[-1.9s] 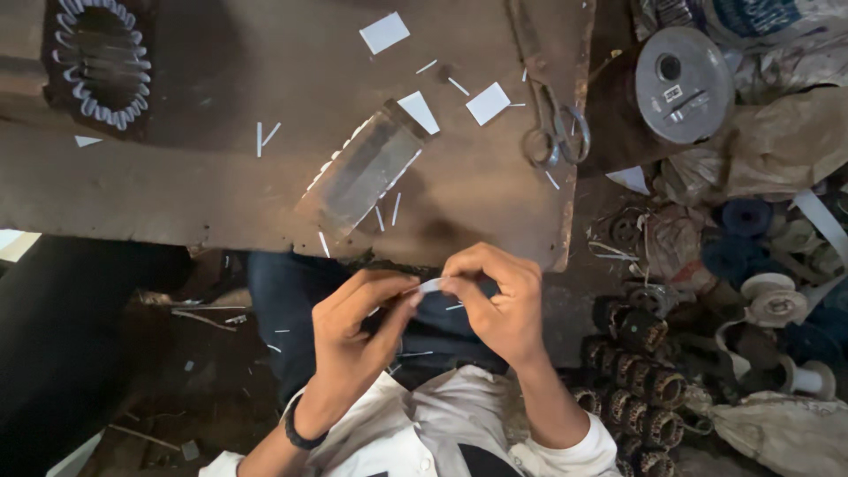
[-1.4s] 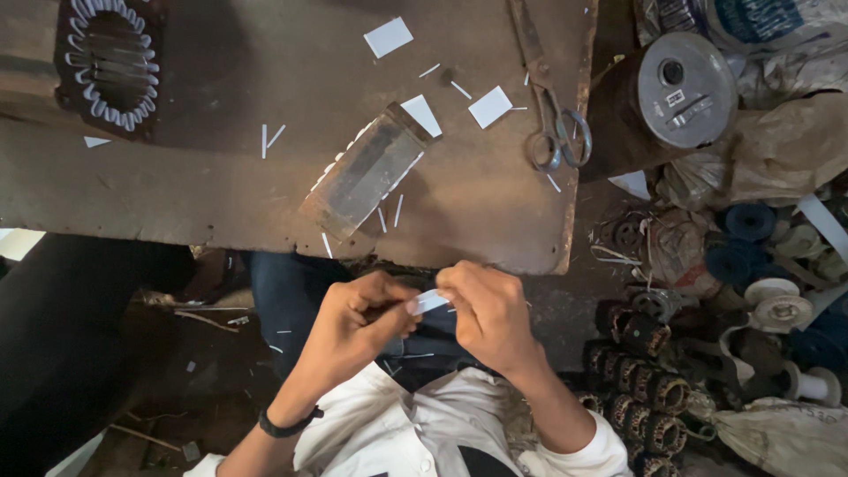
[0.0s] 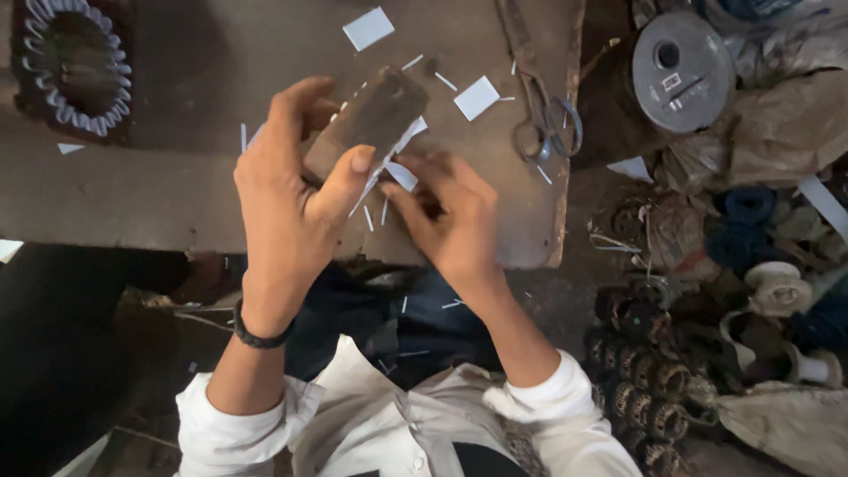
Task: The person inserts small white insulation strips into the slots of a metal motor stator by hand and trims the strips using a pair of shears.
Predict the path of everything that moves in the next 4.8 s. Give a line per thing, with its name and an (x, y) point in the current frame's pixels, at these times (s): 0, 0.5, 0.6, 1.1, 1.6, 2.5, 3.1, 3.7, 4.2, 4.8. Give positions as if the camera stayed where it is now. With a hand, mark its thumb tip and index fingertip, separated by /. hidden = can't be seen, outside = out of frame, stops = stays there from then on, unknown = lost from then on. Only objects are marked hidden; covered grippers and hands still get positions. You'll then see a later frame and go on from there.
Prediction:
metal motor stator with white slot liners: (367, 135) (365, 139) (362, 140) (339, 169) (338, 162) (319, 161) (274, 111) stops
large metal shears: (533, 80) (533, 80) (533, 80) (533, 80) (533, 80) (533, 80) (533, 80) (524, 85) (515, 231) (418, 307)
white insulation paper strip: (476, 98) (476, 98) (476, 98) (476, 98) (479, 94) (452, 192) (429, 242) (377, 238) (358, 198) (366, 202)
left hand: (378, 143)/(325, 92) (360, 146)/(333, 100) (356, 150)/(332, 104) (303, 192)/(317, 174) (299, 180)/(313, 184) (265, 185)/(294, 181) (352, 237)/(315, 203) (372, 239)/(383, 216) (368, 197)/(373, 171) (372, 201)/(371, 169)
right hand: (395, 187)/(406, 161) (399, 179)/(424, 155) (393, 166)/(430, 146) (406, 165)/(410, 118) (382, 172)/(428, 87) (464, 186)/(448, 157) (453, 239)/(450, 225) (531, 136)/(554, 118) (484, 326)/(475, 308) (428, 400)/(423, 369)

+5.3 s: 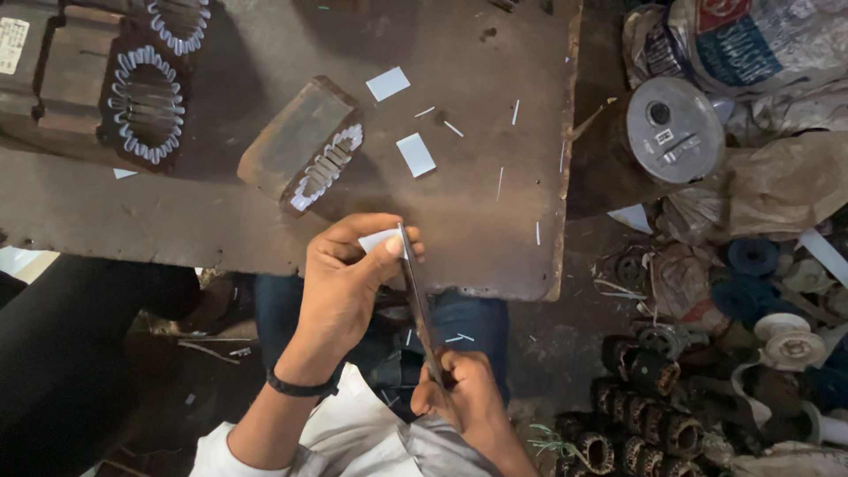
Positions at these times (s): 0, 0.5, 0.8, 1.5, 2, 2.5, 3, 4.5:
large metal shears: (423, 325) (433, 317) (426, 318) (417, 330) (420, 336) (420, 350) (474, 175) (511, 150)
white insulation paper strip: (382, 244) (374, 237) (383, 239) (375, 242) (376, 258) (313, 261) (355, 311) hidden
white insulation paper strip: (416, 155) (416, 155) (416, 155) (416, 155) (416, 155) (416, 155) (416, 155) (405, 118)
left hand: (397, 241)/(400, 220) (367, 226)/(380, 214) (376, 235)/(390, 219) (382, 243)/(383, 217) (391, 256)/(393, 236) (306, 260)/(309, 246) (350, 314)/(360, 293) (381, 256)/(398, 238)
right hand: (402, 394)/(427, 394) (417, 390)/(434, 386) (417, 403)/(433, 389) (409, 404)/(424, 395) (405, 398)/(428, 399) (417, 434)/(432, 387) (477, 224)/(509, 199) (408, 128)/(399, 104)

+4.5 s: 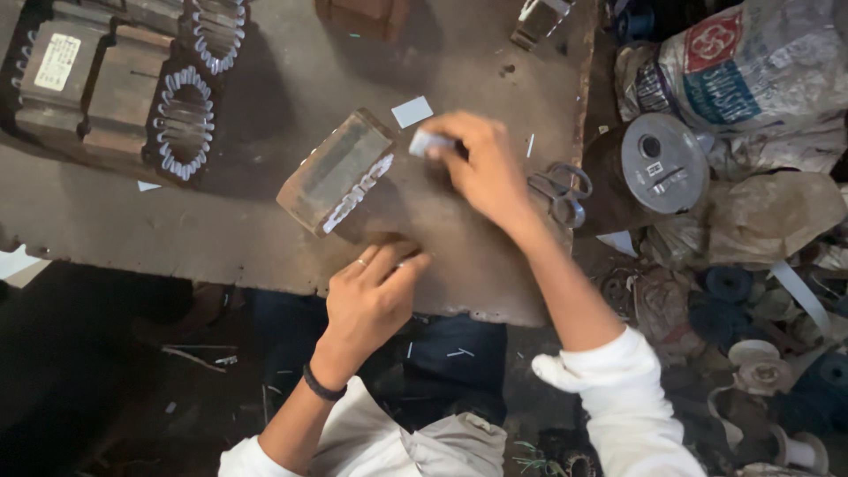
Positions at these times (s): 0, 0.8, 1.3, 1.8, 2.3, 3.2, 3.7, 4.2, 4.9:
large metal shears: (533, 179) (533, 179) (517, 170) (561, 282) (458, 344) (441, 361) (506, 235) (500, 202) (500, 202)
white insulation paper strip: hidden hidden (393, 278) (393, 279) (407, 250) (408, 272) (383, 268) (442, 317) (433, 340)
white insulation paper strip: (429, 143) (406, 115) (411, 133) stops
white insulation paper strip: (412, 111) (390, 102) (387, 89) stops
left hand: (405, 273)/(424, 257) (409, 258)/(418, 243) (393, 276)/(402, 261) (407, 282)/(405, 258) (409, 252)/(408, 226) (419, 274)/(419, 255) (380, 272)/(367, 246) (426, 326)/(424, 312) (413, 343)/(425, 338)
right hand: (432, 152)/(426, 130) (408, 124)/(394, 101) (546, 200)/(549, 161) (553, 328)/(548, 327) (474, 436)/(448, 416) (424, 425)/(441, 422) (508, 297)/(515, 281) (455, 309)/(463, 306) (446, 342)/(440, 326)

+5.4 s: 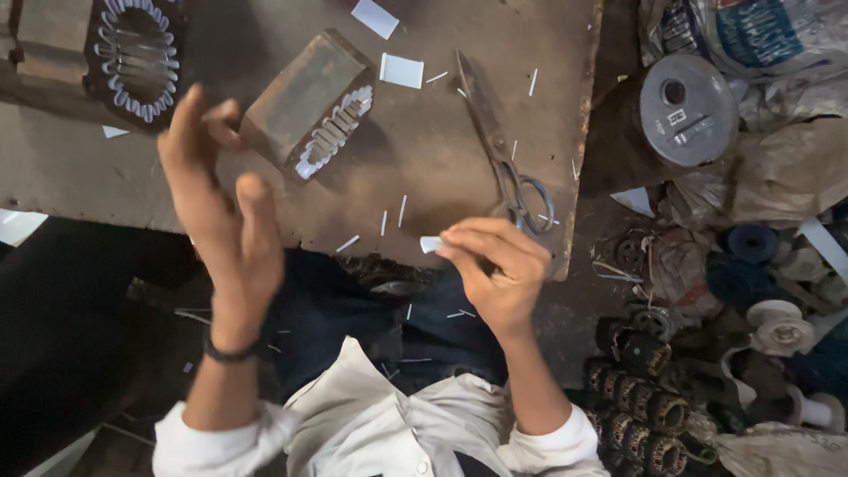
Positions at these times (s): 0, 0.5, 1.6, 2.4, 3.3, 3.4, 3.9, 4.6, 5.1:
metal motor stator with white slot liners: (307, 105) (325, 161) (344, 169) (337, 175) (322, 186) (319, 188) (305, 195) (283, 193) (324, 30)
white insulation paper strip: (432, 244) (420, 232) (380, 204) (362, 204) hidden hidden hidden hidden hidden
white insulation paper strip: (401, 72) (401, 72) (401, 72) (401, 72) (376, 81) (371, 65) hidden hidden hidden
left hand: (263, 183)/(191, 110) (313, 156)/(277, 91) (342, 155)/(326, 122) (337, 159)/(325, 125) (287, 180)/(293, 150) (282, 186)/(290, 158) (254, 201)/(281, 190) (204, 201)/(251, 224) outside/(291, 47)
right hand: (445, 243)/(451, 232) (430, 230)/(438, 219) (380, 214)/(388, 190) (359, 190)/(389, 169) (397, 97)/(348, 55) (386, 73)/(344, 39) (440, 103)/(448, 48) (494, 206)/(508, 171) (496, 207)/(512, 175)

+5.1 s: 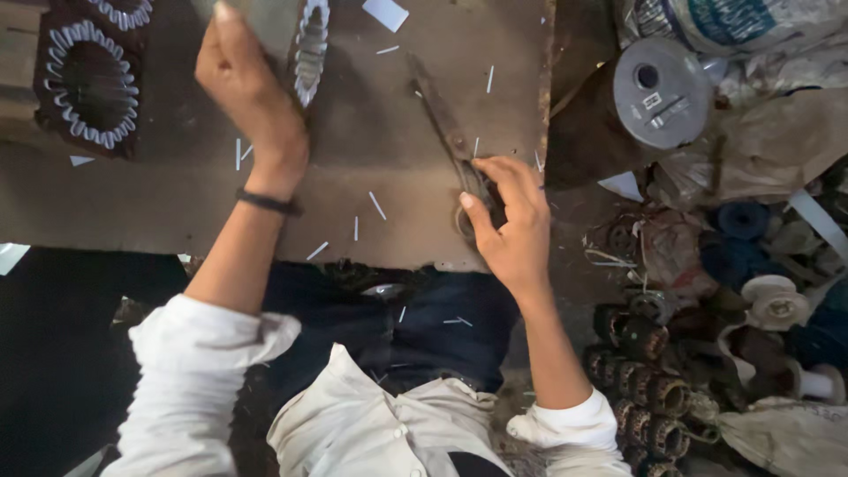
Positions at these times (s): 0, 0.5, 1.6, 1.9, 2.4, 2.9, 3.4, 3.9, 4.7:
metal motor stator with white slot liners: (281, 40) (300, 18) (242, 56) (243, 54) (238, 47) (245, 47) (240, 45) stops
left hand: (220, 11)/(249, 59) outside/(268, 44) (173, 49)/(206, 102) (175, 52)/(205, 104) (184, 59)/(222, 91) (190, 57)/(222, 94) (179, 51)/(223, 86) (178, 51)/(223, 84) (177, 48)/(224, 78)

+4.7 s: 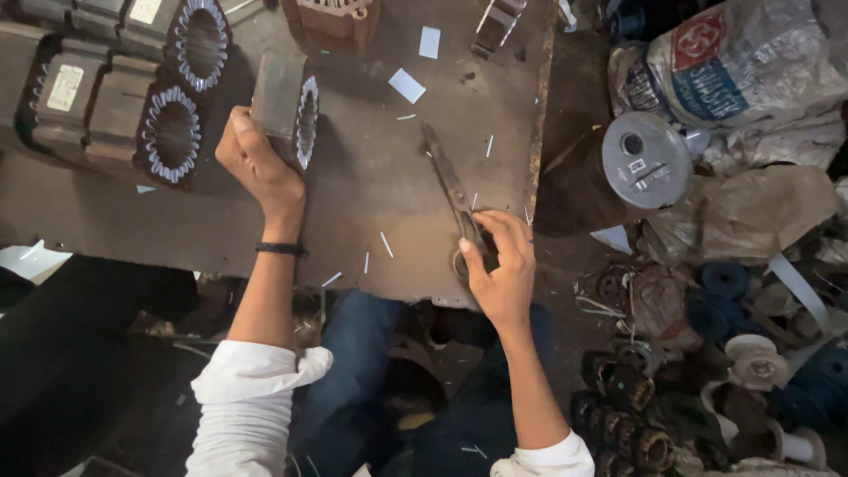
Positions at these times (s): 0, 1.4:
metal motor stator with white slot liners: (285, 109) (338, 159)
left hand: (237, 113)/(267, 135) (287, 152)/(313, 161)

